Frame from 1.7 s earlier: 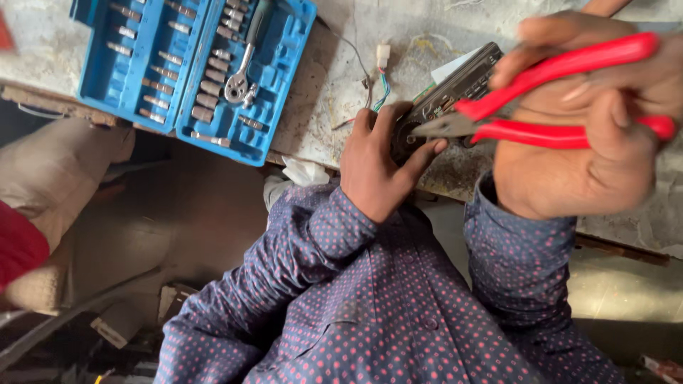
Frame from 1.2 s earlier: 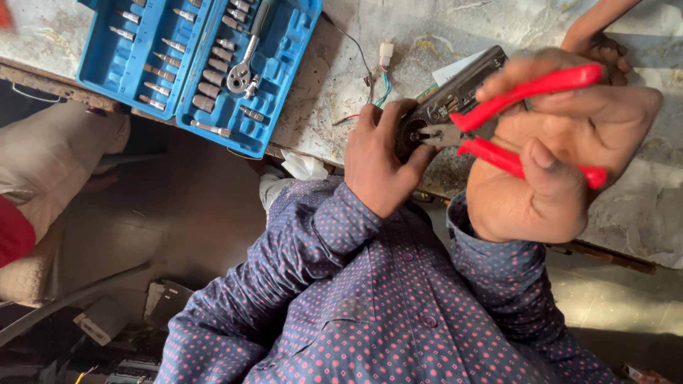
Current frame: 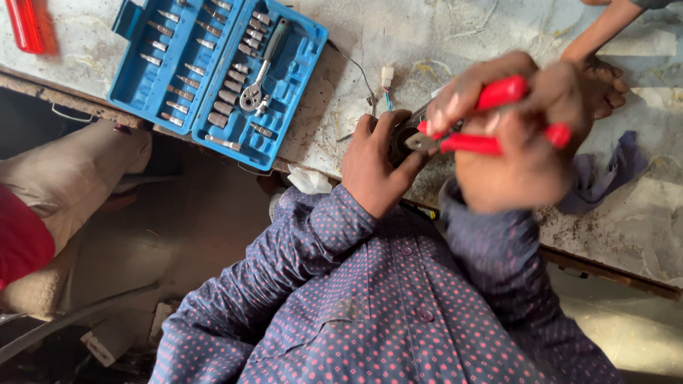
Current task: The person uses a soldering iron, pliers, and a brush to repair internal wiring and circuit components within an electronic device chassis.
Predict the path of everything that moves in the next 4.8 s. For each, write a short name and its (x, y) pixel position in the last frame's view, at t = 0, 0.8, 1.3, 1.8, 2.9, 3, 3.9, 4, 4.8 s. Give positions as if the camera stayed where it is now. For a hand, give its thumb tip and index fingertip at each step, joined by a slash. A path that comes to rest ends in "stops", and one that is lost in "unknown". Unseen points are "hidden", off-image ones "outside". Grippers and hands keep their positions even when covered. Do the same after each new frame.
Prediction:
red-handled pliers: (470, 126) (497, 187) (476, 165) (468, 137) stops
open car stereo chassis: (418, 126) (460, 111) (470, 115) (425, 119) (413, 98) (415, 98) (431, 115) stops
left hand: (427, 151)/(406, 112) (423, 149)/(425, 129) (424, 189)/(439, 131) (408, 181)/(375, 120) (394, 164)/(374, 114) (388, 178)/(379, 116) (393, 170)/(398, 128) (394, 170)/(399, 130) (400, 178)/(393, 143)
right hand: (519, 128)/(510, 122) (480, 176)/(486, 178) (460, 155)/(470, 150) (457, 165)/(466, 146) (396, 144)/(397, 132) (390, 151)/(400, 140) (409, 163)/(412, 154) (412, 164)/(414, 153) (422, 176)/(426, 157)

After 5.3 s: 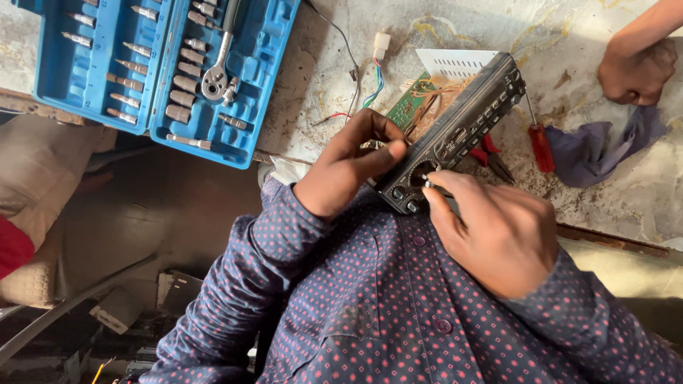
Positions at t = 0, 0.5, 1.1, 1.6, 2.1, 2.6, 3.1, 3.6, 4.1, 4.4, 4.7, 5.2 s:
open car stereo chassis: (443, 122) (439, 123) (436, 124) (431, 120) (441, 122) (389, 91) stops
small potentiometer with tan wires: hidden hidden hidden (361, 116) (379, 150) (386, 144) (403, 147) (418, 153) (421, 140) (423, 141) (423, 144) (385, 157)
left hand: (400, 149)/(398, 139) (393, 160)/(403, 149) (395, 155)/(399, 148) (351, 98)/(342, 93) (379, 168)/(387, 134) (394, 159)/(391, 118) (404, 159)/(391, 130) (402, 151)/(415, 132) (412, 156)/(408, 144) (412, 154)/(408, 143) (408, 156)/(404, 149) (348, 183)/(341, 171)
right hand: (431, 192)/(438, 176) (439, 220)/(451, 215) (431, 217)/(422, 177) (438, 215)/(450, 207) (454, 191)/(460, 188) (425, 154)/(427, 149) (451, 143)/(455, 146) (438, 159)/(440, 162) (440, 146)/(436, 144) (449, 144)/(442, 140) (452, 146)/(446, 144) (420, 153)/(421, 149)

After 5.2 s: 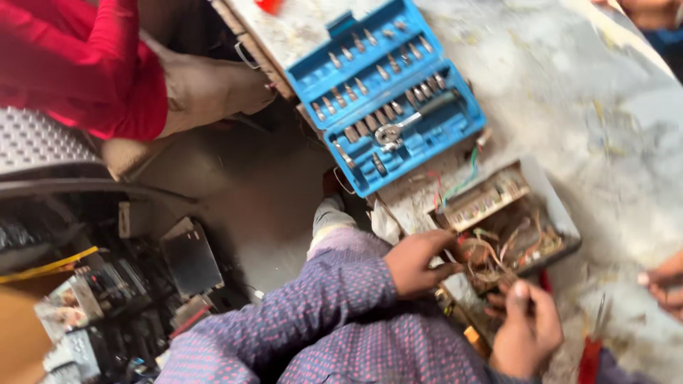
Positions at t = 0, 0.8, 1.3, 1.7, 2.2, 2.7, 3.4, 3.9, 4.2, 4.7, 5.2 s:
small potentiometer with tan wires: (482, 269) hidden hidden hidden hidden hidden (649, 379) (649, 379) (649, 379) (582, 351) (538, 314)
yellow soldering iron: hidden hidden hidden hidden (238, 93) (383, 344) outside outside outside outside outside
left hand: (459, 266)/(458, 254) (267, 79)/(268, 82) (250, 62)/(239, 60) unknown
right hand: (516, 289)/(516, 287) (447, 140)/(457, 149) (337, 109)/(346, 106) (349, 214)/(358, 210) (347, 274)/(354, 266) (369, 351)/(374, 335) outside outside outside outside unknown

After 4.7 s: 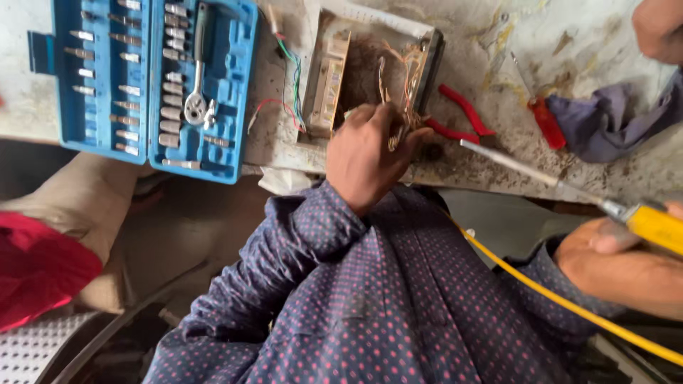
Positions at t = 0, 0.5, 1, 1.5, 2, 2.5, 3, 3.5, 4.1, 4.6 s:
small potentiometer with tan wires: (401, 126) (388, 123) (398, 131) (366, 128) stops
yellow soldering iron: (635, 219) (546, 162) (453, 104) (489, 156) (297, 209) (254, 176) (263, 154) stops
wooden tool drawer: hidden hidden hidden hidden (68, 123) (76, 178) (10, 196) (10, 196) (10, 196) outside
left hand: (427, 134)/(398, 127) (395, 139)/(388, 141) (384, 139)/(400, 144) (123, 190)/(130, 190) (91, 110)/(104, 110) (125, 195)/(129, 195) (60, 177)/(49, 172) (79, 126)/(75, 117) (118, 169)/(123, 174) (145, 220)/(143, 222)

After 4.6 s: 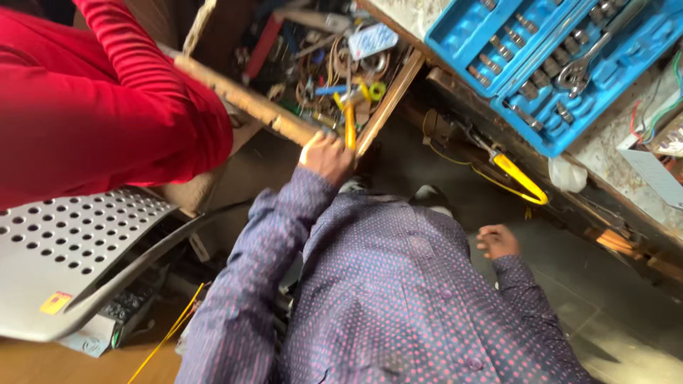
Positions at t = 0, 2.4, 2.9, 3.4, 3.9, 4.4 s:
small potentiometer with tan wires: (682, 213) (682, 213) (682, 213) (682, 213) (682, 213) outside
wooden tool drawer: (304, 66) (390, 91) stops
right hand: (474, 224)/(473, 221) (474, 290)/(473, 288) (461, 248)/(459, 245) (447, 276)/(447, 275) (509, 280)/(507, 268) outside

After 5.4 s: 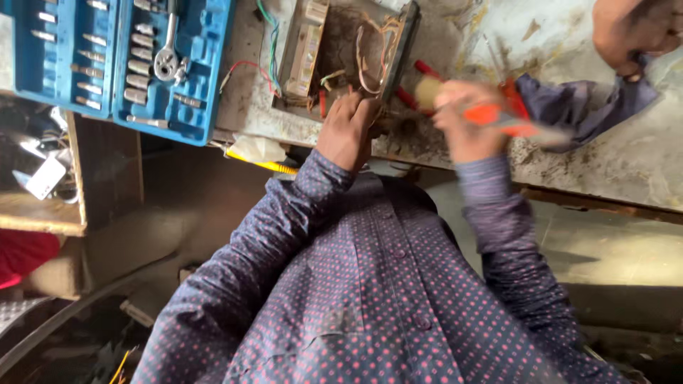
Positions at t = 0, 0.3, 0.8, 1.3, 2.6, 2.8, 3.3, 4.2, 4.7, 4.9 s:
small potentiometer with tan wires: (371, 109) (375, 105) (372, 115) (382, 110) (387, 82) (385, 79) (378, 70) (367, 64) (351, 76) (343, 75)
orange-handled paintbrush: (489, 115) (477, 100) (470, 116) (479, 111) (437, 101) (434, 92) (558, 89) (408, 136) (421, 146) (451, 116)
left hand: (370, 120)/(375, 101) (370, 122)/(379, 98) (374, 119)/(378, 99) (378, 122)/(376, 105) (380, 94)/(380, 89) (377, 87)/(373, 88) (368, 80)/(367, 76) (358, 71)/(351, 68) (347, 78)/(341, 74) (343, 77)/(339, 75)
right hand: (437, 105)/(442, 99) (427, 90)/(432, 77) (422, 117)/(420, 98) (437, 104)/(436, 85) (405, 74)/(409, 68) (402, 69)/(403, 66) (513, 49)/(519, 29) (408, 111)/(396, 104) (409, 98)/(415, 93) (414, 100)/(417, 95)

